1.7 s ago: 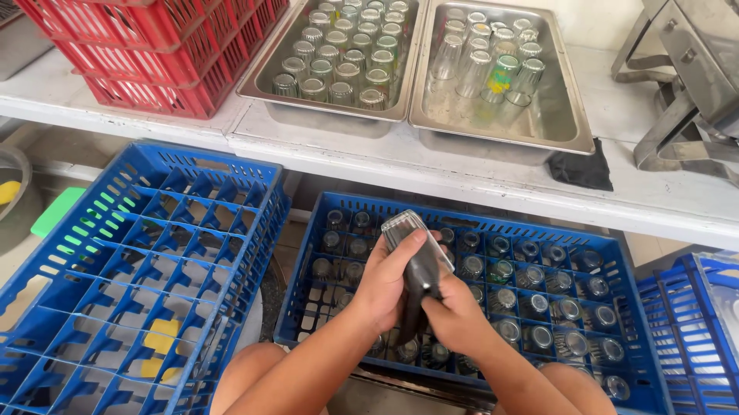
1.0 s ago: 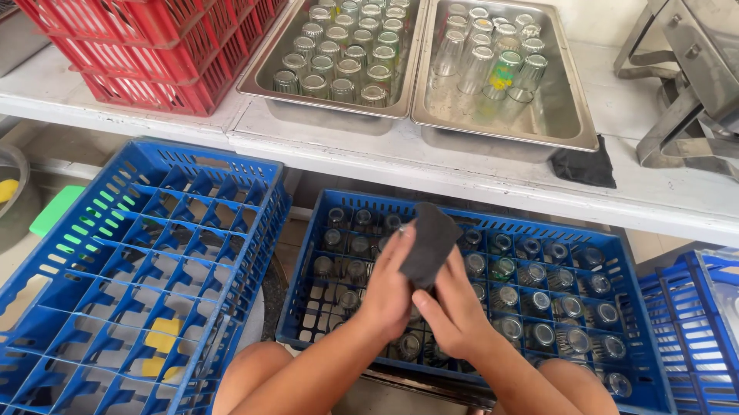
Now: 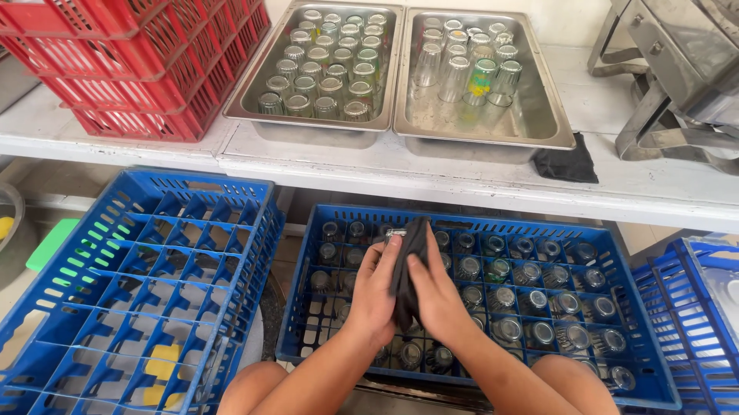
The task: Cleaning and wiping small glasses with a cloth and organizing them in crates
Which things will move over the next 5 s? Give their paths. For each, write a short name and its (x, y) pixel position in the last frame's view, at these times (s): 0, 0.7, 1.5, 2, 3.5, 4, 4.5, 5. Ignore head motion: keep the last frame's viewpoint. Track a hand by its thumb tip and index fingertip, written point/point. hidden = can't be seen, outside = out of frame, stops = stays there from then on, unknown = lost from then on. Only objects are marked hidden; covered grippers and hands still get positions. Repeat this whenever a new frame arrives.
small clear ribbed glass: (401, 256) (397, 242) (406, 253) (416, 272) (400, 245) (379, 256) (390, 241) (409, 278)
black wiping cloth: (409, 271) (389, 266) (422, 276) (417, 245) (405, 283) (381, 299) (391, 275) (428, 294)
left hand: (393, 239)/(400, 254) (402, 244)/(412, 234) (397, 236)/(411, 249) (422, 249)/(426, 250) (396, 245)/(400, 235) (381, 236)/(370, 223) (380, 231)/(385, 239) (413, 315)/(434, 274)
right hand: (412, 259)/(419, 225) (399, 273)/(419, 227) (422, 232)/(427, 229) (430, 247)/(417, 235) (401, 305)/(382, 247) (392, 311)/(360, 263) (416, 294)/(394, 269) (425, 278)/(431, 296)

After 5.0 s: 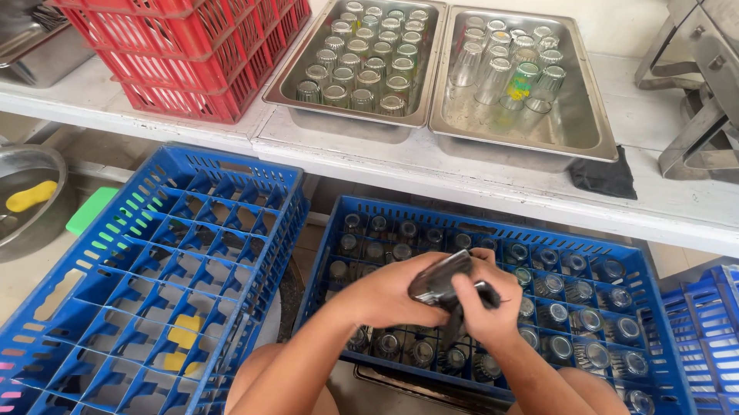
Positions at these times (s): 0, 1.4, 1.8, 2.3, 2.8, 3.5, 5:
small clear ribbed glass: (441, 278) (452, 266) (458, 276) (457, 287) (454, 285) (460, 292) (461, 289)
black wiping cloth: (458, 296) (470, 286) (477, 300) (470, 299) (466, 305) (485, 308) (476, 305)
left hand: (443, 314)/(467, 276) (453, 303)/(466, 278) (459, 311)/(466, 259) (466, 313)/(466, 269) (463, 317)/(465, 266) (467, 334)/(471, 312) (467, 326)/(468, 292)
right hand: (457, 279)/(460, 299) (487, 256)/(473, 272) (501, 246)/(473, 278) (486, 255)/(480, 289) (481, 249)/(473, 290) (510, 249)/(483, 289) (495, 257)/(477, 287)

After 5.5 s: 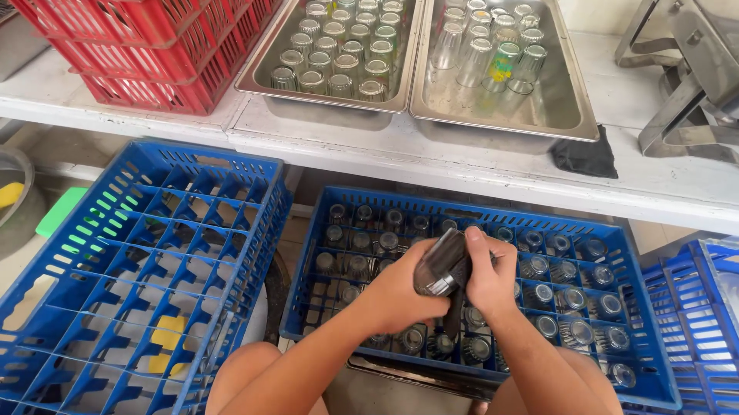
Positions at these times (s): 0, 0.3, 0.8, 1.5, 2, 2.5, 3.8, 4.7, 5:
black wiping cloth: (455, 285) (471, 283) (464, 294) (457, 287) (448, 283) (445, 288) (456, 273) (466, 283) (461, 292)
left hand: (444, 301)/(446, 245) (455, 294)/(447, 246) (431, 284)/(435, 239) (449, 277)/(439, 230) (435, 253)/(434, 249) (430, 253)/(440, 254) (451, 287)/(434, 241) (463, 289)/(445, 251) (436, 254)/(451, 287)
right hand: (472, 227)/(471, 273) (489, 219)/(469, 262) (473, 242)/(436, 261) (461, 220)/(461, 264) (444, 222)/(449, 261) (456, 218)/(454, 260) (455, 228)/(447, 274) (466, 237)/(470, 277) (476, 233)/(469, 269)

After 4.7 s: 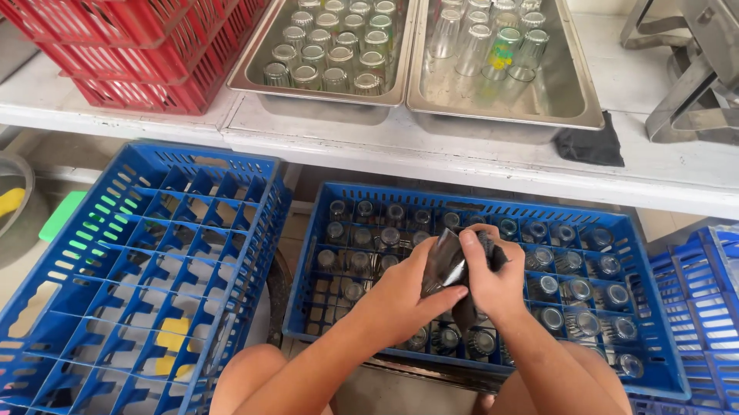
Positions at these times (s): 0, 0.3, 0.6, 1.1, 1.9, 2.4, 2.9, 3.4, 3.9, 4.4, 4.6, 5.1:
small clear ribbed glass: (445, 264) (447, 267) (449, 262) (429, 273) (438, 279) (439, 269) (441, 263) (441, 259) (446, 263) (442, 261) (441, 254) (437, 250)
black wiping cloth: (469, 280) (465, 290) (465, 289) (464, 299) (468, 303) (469, 293) (465, 283) (459, 261) (450, 260) (458, 288) (460, 278) (472, 279)
left hand: (465, 288)/(447, 249) (438, 252)/(453, 285) (452, 271)/(449, 242) (421, 253)/(460, 279) (442, 265)/(450, 293) (452, 300)/(447, 244) (445, 296)/(442, 224) (451, 277)/(438, 228) (454, 288)/(434, 238) (441, 286)/(438, 231) (445, 268)/(431, 239) (432, 266)/(426, 216)
right hand: (469, 233)/(473, 274) (479, 229)/(472, 266) (474, 218)/(458, 262) (476, 298)/(439, 286) (486, 264)/(450, 286) (463, 232)/(441, 276) (465, 221)/(451, 266) (460, 219)/(458, 261) (450, 222)/(461, 270) (448, 220)/(448, 259) (462, 214)/(451, 253) (480, 225)/(442, 236)

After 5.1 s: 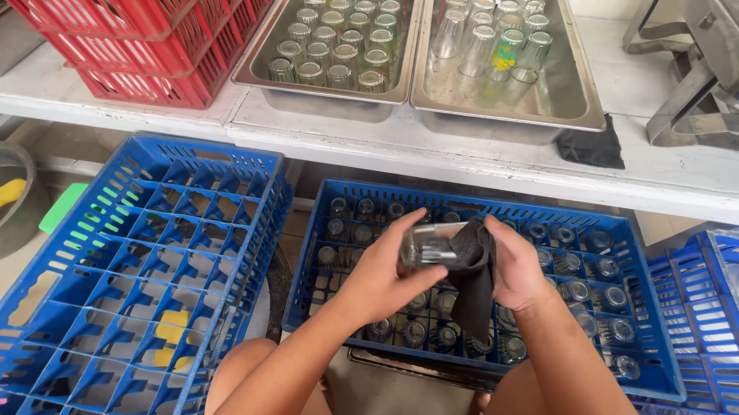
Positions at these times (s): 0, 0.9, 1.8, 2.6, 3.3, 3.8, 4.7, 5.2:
small clear ribbed glass: (439, 247) (420, 229) (413, 221) (414, 239) (421, 240) (427, 248) (419, 254) (425, 258)
black wiping cloth: (472, 277) (433, 269) (413, 270) (433, 250) (452, 228) (457, 237) (443, 239) (442, 243)
left hand: (434, 263)/(428, 214) (410, 233)/(414, 211) (401, 223)/(409, 224) (416, 243)/(419, 227) (424, 249)/(424, 222) (442, 269)/(425, 230) (438, 284)/(439, 253) (439, 289)/(441, 266)
right hand: (481, 223)/(443, 234) (448, 286)/(415, 230) (414, 279)/(406, 232) (441, 246)/(431, 244) (466, 229)/(447, 240) (467, 226)/(451, 239) (447, 230)/(449, 249) (443, 234)/(444, 250)

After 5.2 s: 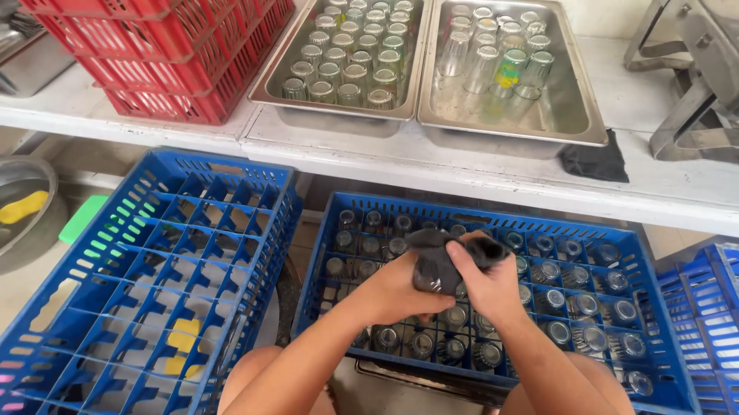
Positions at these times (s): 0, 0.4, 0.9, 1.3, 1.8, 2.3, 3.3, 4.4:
small clear ribbed glass: (434, 267) (441, 272) (445, 271) (448, 269) (443, 268) (434, 270) (432, 285) (429, 276)
black wiping cloth: (450, 252) (458, 249) (465, 249) (471, 249) (463, 239) (454, 253) (455, 267) (437, 282)
left hand: (448, 297)/(449, 275) (455, 302)/(444, 276) (459, 298)/(446, 266) (455, 297)/(433, 247) (444, 290)/(438, 246) (456, 302)/(442, 248) (431, 308)/(451, 286) (435, 304)/(442, 255)
right hand: (451, 243)/(452, 260) (456, 244)/(457, 243) (459, 240)/(458, 236) (469, 235)/(472, 231) (469, 238)/(469, 229) (458, 242)/(459, 237) (503, 280)/(445, 283) (467, 264)/(422, 281)

